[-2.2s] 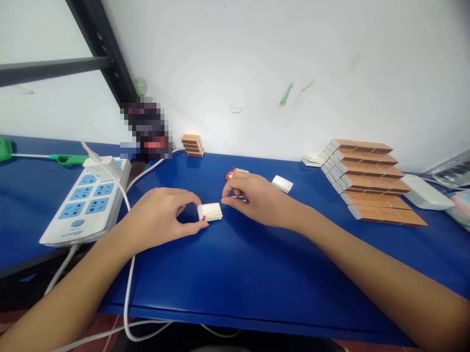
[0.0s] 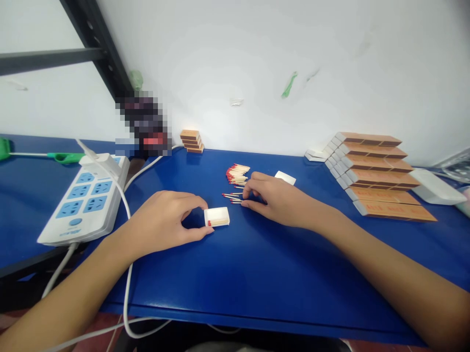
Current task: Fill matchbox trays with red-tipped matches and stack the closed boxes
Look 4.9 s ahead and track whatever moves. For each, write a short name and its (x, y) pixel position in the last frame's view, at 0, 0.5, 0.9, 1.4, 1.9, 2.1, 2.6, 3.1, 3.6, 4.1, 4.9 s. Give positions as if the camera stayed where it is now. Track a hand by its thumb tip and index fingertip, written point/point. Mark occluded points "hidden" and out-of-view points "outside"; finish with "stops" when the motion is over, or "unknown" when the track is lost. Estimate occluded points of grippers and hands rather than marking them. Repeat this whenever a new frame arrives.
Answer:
red-tipped match: (238, 202) (226, 213) (220, 219) hidden hidden hidden hidden hidden hidden hidden hidden
red-tipped match: (231, 198) (231, 198) (231, 198) (229, 197) (224, 203) (219, 215) hidden hidden hidden hidden hidden
red-tipped match: hidden hidden hidden hidden hidden hidden (240, 195) (239, 193) (220, 216) stops
right hand: (245, 201)/(247, 203) (234, 209)/(238, 212) (229, 215)/(230, 219) (235, 199)/(235, 198) (230, 202)/(232, 203) (230, 205)/(229, 205) (242, 193)/(248, 196) (242, 191)/(247, 193) (227, 211)/(226, 210) (227, 216)/(231, 218) (225, 218)/(231, 222)

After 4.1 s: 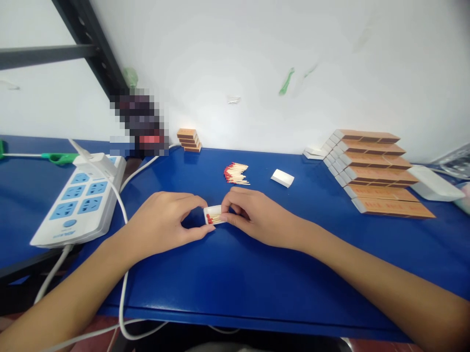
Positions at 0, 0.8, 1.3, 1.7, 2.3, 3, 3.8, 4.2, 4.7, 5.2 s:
white matchbox tray: (216, 215) (216, 216) (218, 217) (229, 213) (245, 213) (236, 203) (240, 203) stops
red-tipped match: hidden hidden hidden hidden (241, 184) (239, 187) (240, 201) hidden hidden hidden
left hand: (211, 223)/(207, 209) (211, 224)/(207, 210) (212, 225)/(208, 211) (223, 224)/(216, 213) (240, 225)/(233, 210) (230, 210)/(224, 201) (234, 211)/(228, 202) stops
right hand: (224, 215)/(228, 217) (222, 217)/(228, 222) (227, 213)/(227, 214) (239, 187)/(241, 190) (248, 183)/(250, 185) (246, 183)/(248, 186) (248, 194)/(247, 197) (245, 182)/(245, 184) (247, 186)/(249, 189) (245, 184)/(249, 188)

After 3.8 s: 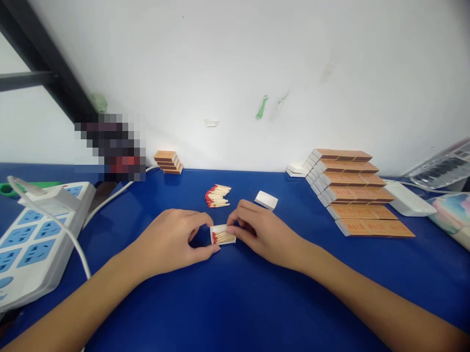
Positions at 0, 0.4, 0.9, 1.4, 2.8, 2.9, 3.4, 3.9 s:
red-tipped match: hidden (221, 209) (225, 214) (223, 213) (218, 227) (218, 228) hidden hidden
right hand: (231, 225)/(231, 227) (229, 209)/(229, 210) (231, 213)/(233, 216) (229, 211)/(233, 214) (221, 223)/(228, 228) (221, 221)/(226, 225) (226, 212)/(228, 216) (230, 209)/(230, 211)

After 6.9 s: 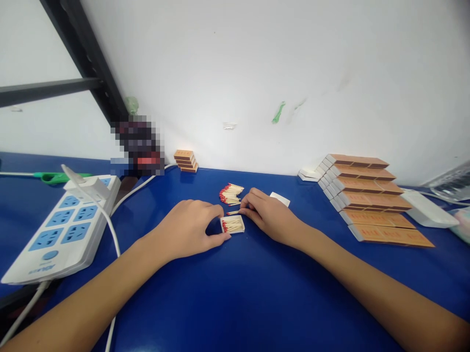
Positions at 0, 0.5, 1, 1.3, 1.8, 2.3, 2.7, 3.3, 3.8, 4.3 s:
red-tipped match: hidden hidden (233, 205) (234, 206) (232, 207) (232, 211) (230, 219) hidden hidden hidden

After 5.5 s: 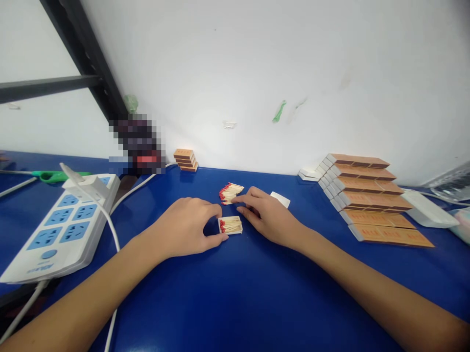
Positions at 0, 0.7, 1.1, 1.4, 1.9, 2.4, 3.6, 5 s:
red-tipped match: (229, 203) (233, 210) (229, 216) (229, 219) hidden hidden hidden hidden
red-tipped match: hidden hidden hidden hidden (229, 203) (232, 206) (231, 214) hidden
right hand: (242, 207)/(232, 204) (239, 208)/(241, 211) (236, 216)/(237, 218) (236, 218)/(236, 220) (237, 206)/(237, 206) (240, 205)/(240, 208) (240, 210)/(242, 214) (238, 203)/(239, 206)

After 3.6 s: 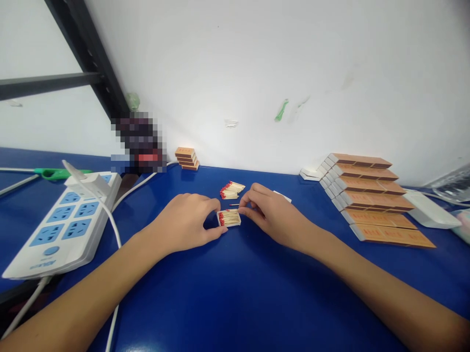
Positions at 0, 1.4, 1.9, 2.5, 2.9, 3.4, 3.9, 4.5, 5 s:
red-tipped match: (234, 205) (230, 203) (228, 212) (228, 217) hidden hidden hidden hidden hidden
red-tipped match: hidden hidden hidden hidden (229, 200) (233, 206) (234, 204) (235, 205) (236, 208)

